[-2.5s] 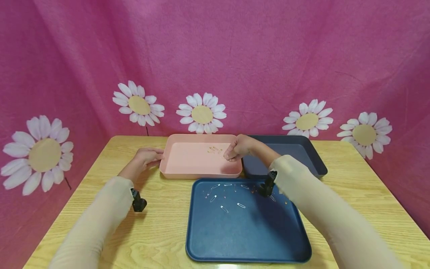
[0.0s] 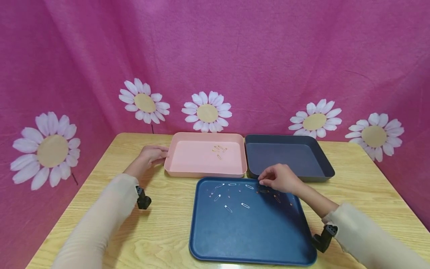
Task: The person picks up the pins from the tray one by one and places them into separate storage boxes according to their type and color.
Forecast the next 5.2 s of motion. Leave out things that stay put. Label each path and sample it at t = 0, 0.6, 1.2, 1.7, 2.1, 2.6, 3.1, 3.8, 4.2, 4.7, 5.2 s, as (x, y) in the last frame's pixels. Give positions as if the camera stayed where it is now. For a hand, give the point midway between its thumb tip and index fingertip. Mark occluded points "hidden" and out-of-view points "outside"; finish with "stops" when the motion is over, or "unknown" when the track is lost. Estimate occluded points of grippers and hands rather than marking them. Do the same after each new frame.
gold safety pin: (261, 191) (261, 191) (259, 194) (252, 197) (243, 185) (240, 172) (238, 164) (230, 155) (228, 155) stops
right hand: (260, 179) (265, 187) (263, 192) (255, 195) (247, 184) (243, 170) (241, 160) (235, 151) (233, 150) (238, 153) (249, 171)

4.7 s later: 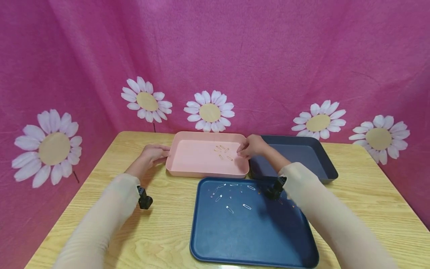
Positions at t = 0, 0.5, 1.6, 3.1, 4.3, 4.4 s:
gold safety pin: hidden (267, 194) (262, 203) (246, 199) (232, 158) (230, 156)
right hand: (240, 153) (251, 171) (262, 199) (250, 197) (237, 159) (235, 156)

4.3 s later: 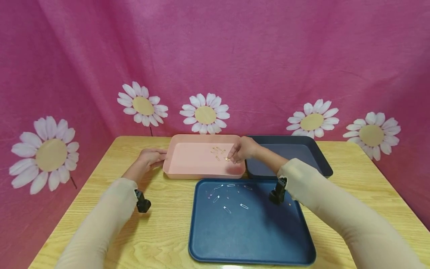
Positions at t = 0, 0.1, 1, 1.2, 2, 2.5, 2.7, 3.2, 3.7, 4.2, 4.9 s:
gold safety pin: (228, 159) (227, 157) (210, 152) (212, 155) stops
gold safety pin: (276, 198) (276, 198) (276, 198) (276, 198) (276, 198) (276, 198) (276, 198) (275, 195) (265, 198) (251, 195) (236, 174)
right hand: (233, 159) (231, 157) (214, 150) (217, 150) (244, 163) (267, 183) (274, 190) (275, 194) (267, 196) (253, 194) (240, 175)

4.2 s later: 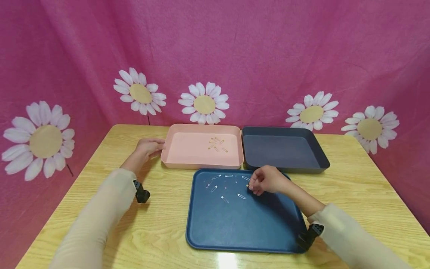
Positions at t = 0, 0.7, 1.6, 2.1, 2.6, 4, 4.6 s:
gold safety pin: (249, 187) (235, 165) (227, 142) (228, 146) stops
gold safety pin: (273, 181) (273, 181) hidden hidden hidden (272, 181) (264, 186)
right hand: (251, 186) (238, 166) (231, 141) (235, 141) (236, 144) (274, 182) (268, 185)

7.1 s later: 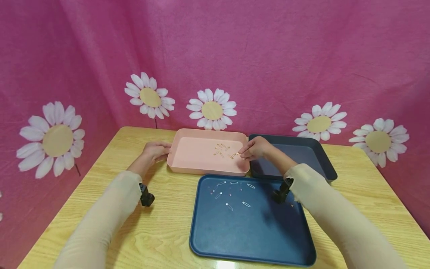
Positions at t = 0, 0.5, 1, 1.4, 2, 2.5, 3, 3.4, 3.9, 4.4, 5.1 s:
gold safety pin: (237, 154) (235, 146) (232, 149) (229, 151) (230, 151) hidden hidden hidden hidden hidden hidden
gold safety pin: (292, 205) (292, 205) (292, 205) (292, 205) (292, 205) (292, 205) (292, 205) (293, 204) (284, 200) (265, 198) (261, 199)
right hand: (242, 154) (240, 146) (238, 147) (234, 149) (244, 152) (268, 173) (285, 192) (290, 198) (285, 197) (266, 196) (263, 196)

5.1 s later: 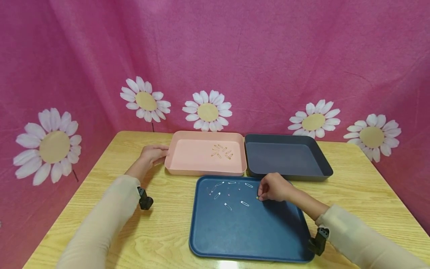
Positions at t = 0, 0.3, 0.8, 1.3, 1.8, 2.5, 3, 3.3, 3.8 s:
gold safety pin: (258, 197) (256, 198) (245, 190) (239, 179) (233, 161) (221, 149) (209, 148) (204, 148) (204, 148)
right hand: (260, 195) (260, 194) (250, 188) (242, 177) (237, 161) (227, 150) (215, 148) (211, 145) (228, 149)

